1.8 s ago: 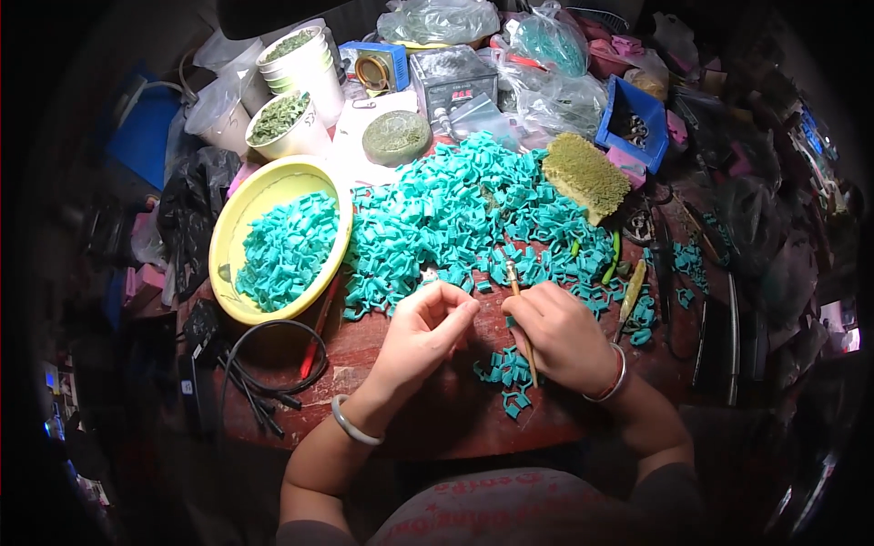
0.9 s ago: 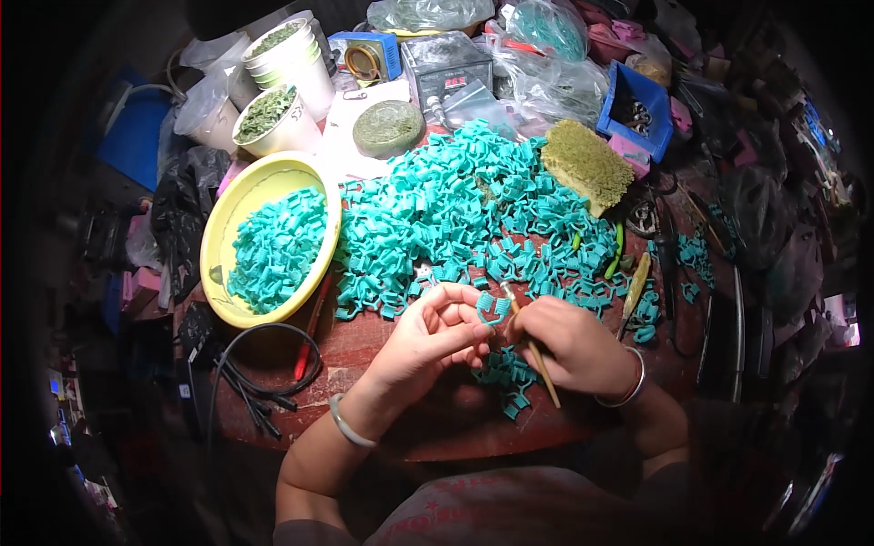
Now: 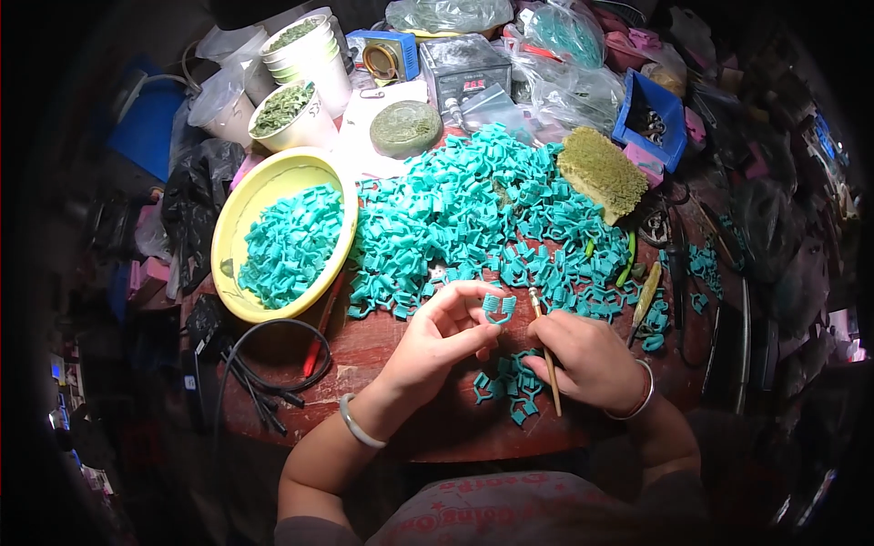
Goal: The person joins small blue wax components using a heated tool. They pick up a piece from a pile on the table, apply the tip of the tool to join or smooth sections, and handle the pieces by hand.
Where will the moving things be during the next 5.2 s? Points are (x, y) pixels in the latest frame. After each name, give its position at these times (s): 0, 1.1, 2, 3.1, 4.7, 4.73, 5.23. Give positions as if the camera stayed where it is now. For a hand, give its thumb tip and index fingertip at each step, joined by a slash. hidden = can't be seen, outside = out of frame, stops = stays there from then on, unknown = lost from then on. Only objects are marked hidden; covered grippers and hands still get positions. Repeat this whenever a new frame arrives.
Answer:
wooden-handled pen tool: (545, 349) (547, 354) (558, 332) (537, 354) (535, 342) stops
small turquoise wax ring piece: (498, 310) (492, 308) (458, 324) (453, 325) hidden hidden hidden
left hand: (496, 334)/(496, 298) (494, 330)/(491, 293) (496, 329)/(480, 312) (495, 328)/(487, 300) (491, 327)/(483, 300) (492, 325)/(483, 296) (495, 331)/(488, 293)
right hand: (533, 363)/(537, 339) (541, 374)/(539, 353) (536, 347)/(535, 336) (535, 366)/(529, 355) (526, 362)/(523, 335) (522, 371)/(517, 343) (528, 361)/(517, 343)

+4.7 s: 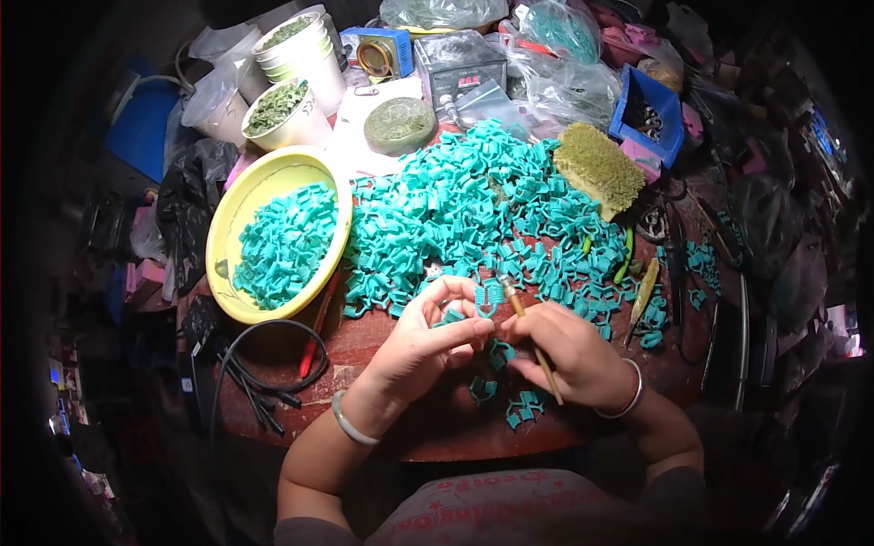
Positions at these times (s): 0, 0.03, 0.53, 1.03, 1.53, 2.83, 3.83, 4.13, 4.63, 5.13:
wooden-handled pen tool: (533, 340) (531, 342) (530, 346) (559, 323) (560, 322) (514, 364) (522, 342) stops
small turquoise wax ring piece: (489, 298) (489, 299) (486, 304) (486, 304) (494, 317) hidden hidden hidden hidden hidden
small turquoise wax ring piece: (501, 355) (502, 356) (506, 352) (529, 336) (526, 336) (489, 297) stops
left hand: (489, 326)/(480, 298) (490, 324)/(480, 294) (492, 330)/(485, 292) (492, 328)/(486, 295) (501, 340)/(495, 313) (486, 325)/(485, 277) stops
right hand: (524, 361)/(521, 334) (520, 369)/(514, 341) (526, 360)/(515, 341) (551, 344)/(542, 325) (545, 343)/(540, 330) (503, 389)/(495, 358) (518, 368)/(505, 335) stops

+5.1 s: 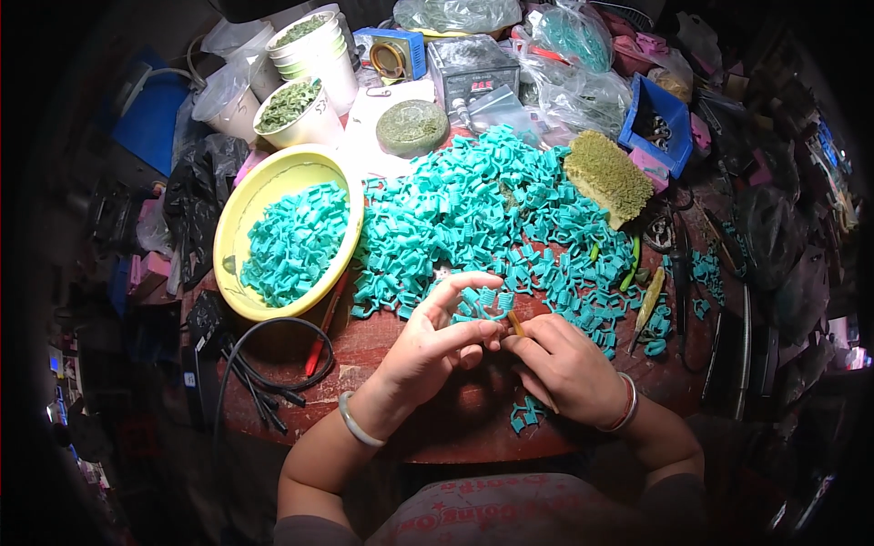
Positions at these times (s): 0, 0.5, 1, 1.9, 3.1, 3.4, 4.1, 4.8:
wooden-handled pen tool: (527, 348) (531, 349) (530, 350) (536, 352) (572, 319) (555, 356) (542, 358) (528, 368)
small turquoise wax ring piece: hidden hidden hidden (518, 368) (516, 323) (506, 312) stops
left hand: (495, 333)/(496, 284) (493, 336)/(492, 289) (494, 328)/(491, 294) (482, 311)/(482, 307) (503, 343)/(493, 325) (499, 335)/(493, 297) stops
right hand: (525, 372)/(511, 343) (530, 364)/(516, 340) (531, 364)/(520, 348) (533, 367)/(519, 349) (561, 330)/(556, 308) (534, 392)/(551, 355) (524, 394)/(530, 360) (518, 389)/(514, 364)

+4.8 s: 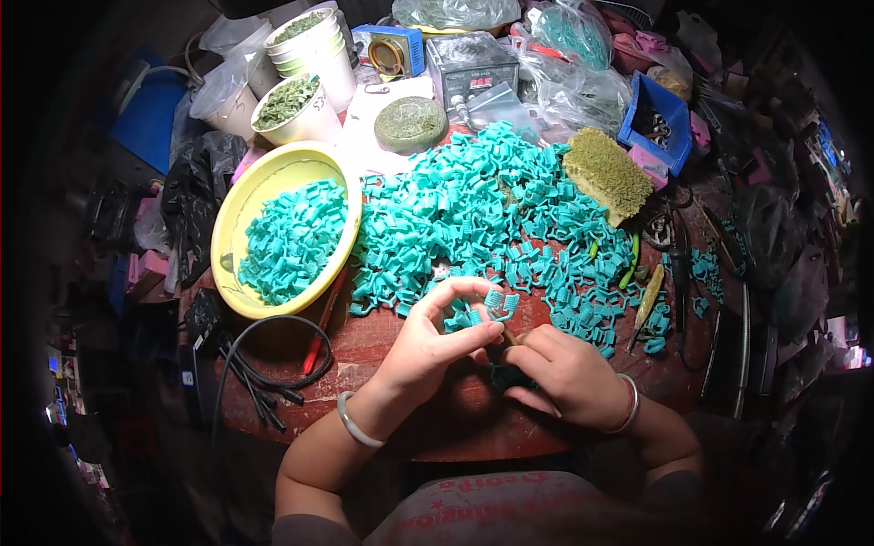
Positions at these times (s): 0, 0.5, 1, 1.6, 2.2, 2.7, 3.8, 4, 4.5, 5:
wooden-handled pen tool: (527, 366) (532, 358) (537, 353) (543, 347) (568, 310) (540, 354) (554, 340) (553, 339) (566, 331) (563, 327)
small turquoise wax ring piece: (501, 306) (500, 304) (485, 320) hidden hidden hidden hidden hidden hidden hidden
small turquoise wax ring piece: hidden hidden hidden (525, 368) (528, 341) (515, 321) (512, 319) (510, 319) (514, 324) (518, 329)
left hand: (499, 331)/(492, 291) (497, 328)/(494, 291) (465, 307)/(479, 303) (484, 320)/(484, 313) (507, 349)/(502, 341) (504, 341)/(499, 311) (501, 340)/(500, 309) (499, 335)/(500, 308) (504, 345)/(507, 317) (508, 354)/(512, 330)
right hand: (517, 387)/(513, 362) (521, 374)/(518, 358) (530, 383)/(524, 352) (534, 379)/(526, 358) (549, 350)/(551, 317) (540, 386)/(534, 357) (543, 363)/(542, 345) (541, 364)/(541, 346) (547, 358)/(547, 340) (545, 357)/(540, 336)

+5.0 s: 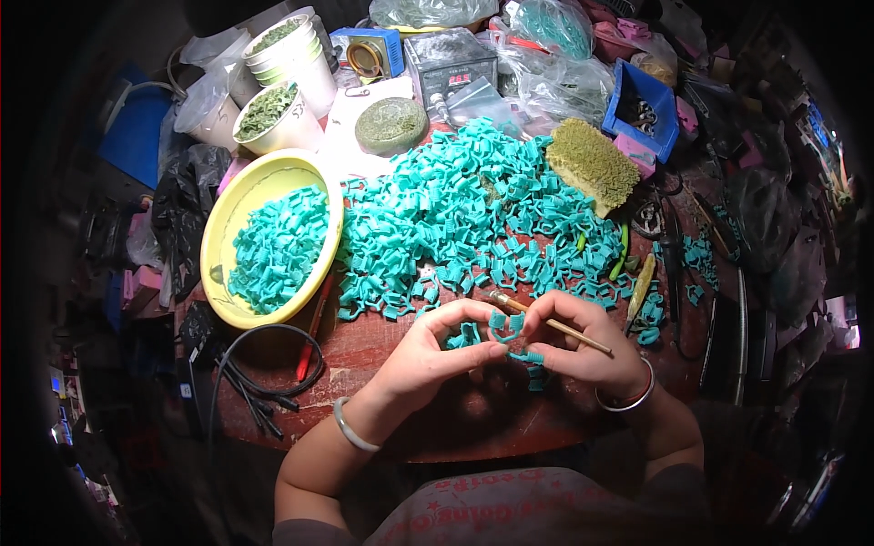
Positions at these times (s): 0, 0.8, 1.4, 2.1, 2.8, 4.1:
wooden-handled pen tool: (552, 322) (557, 310) (562, 307) (558, 311) (533, 351) (524, 362)
small turquoise wax ring piece: (505, 326) (490, 305) hidden hidden hidden hidden
small turquoise wax ring piece: (527, 356) (512, 323) (519, 323) (508, 329) (452, 316) hidden
small turquoise wax ring piece: (537, 379) (537, 379) (537, 379) (537, 379) (537, 379) (472, 295)
left hand: (497, 353)/(500, 328) (484, 329)/(482, 313) (483, 326)/(482, 316) (495, 348)/(494, 343) (480, 321)/(472, 316) (472, 316)/(463, 313)
right hand: (535, 353)/(529, 332) (533, 338)/(532, 309) (540, 335)/(541, 306) (535, 342)/(532, 311) (534, 396)/(532, 361) (537, 388)/(526, 373)

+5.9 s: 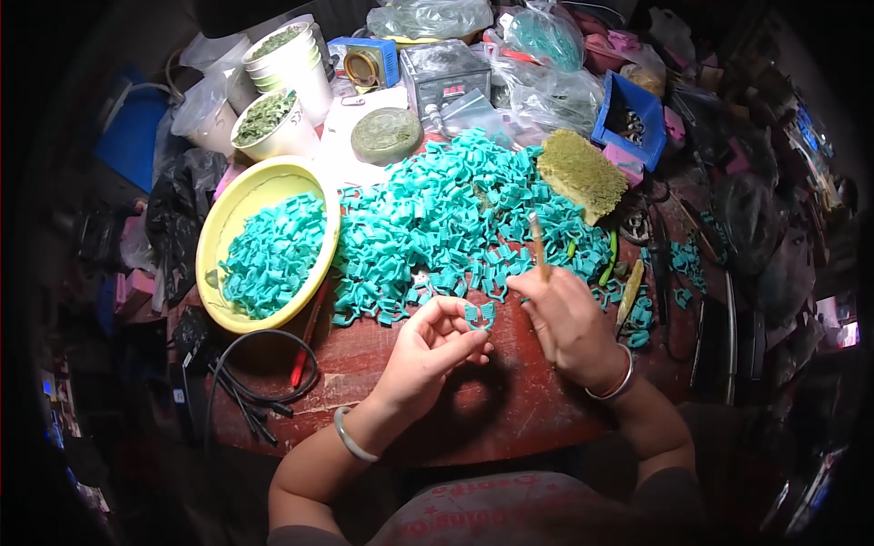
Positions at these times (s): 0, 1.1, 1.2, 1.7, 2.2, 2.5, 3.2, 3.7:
wooden-handled pen tool: (544, 284) (517, 300) (518, 300) (531, 313) (545, 308) (539, 281) (529, 287) (524, 295)
small turquoise wax ring piece: (479, 317) (484, 320) (484, 321) (471, 332) (458, 344) (454, 340) (448, 338) (447, 335)
small turquoise wax ring piece: hidden hidden hidden (499, 327) (512, 350) (504, 330) (492, 323) (488, 321)
left hand: (477, 335)/(472, 312) (487, 339)/(481, 312) (487, 341)/(482, 312) (465, 330)/(467, 326) (489, 352)/(486, 345) (488, 346)/(486, 324) (488, 340)/(483, 317) (482, 339)/(476, 316)
right hand: (535, 302)/(522, 281) (510, 334)/(506, 314) (512, 332)/(507, 314) (524, 338)/(518, 323) (527, 353)/(528, 334) (530, 309)/(528, 285) (530, 310)/(519, 289) (525, 322)/(516, 302)

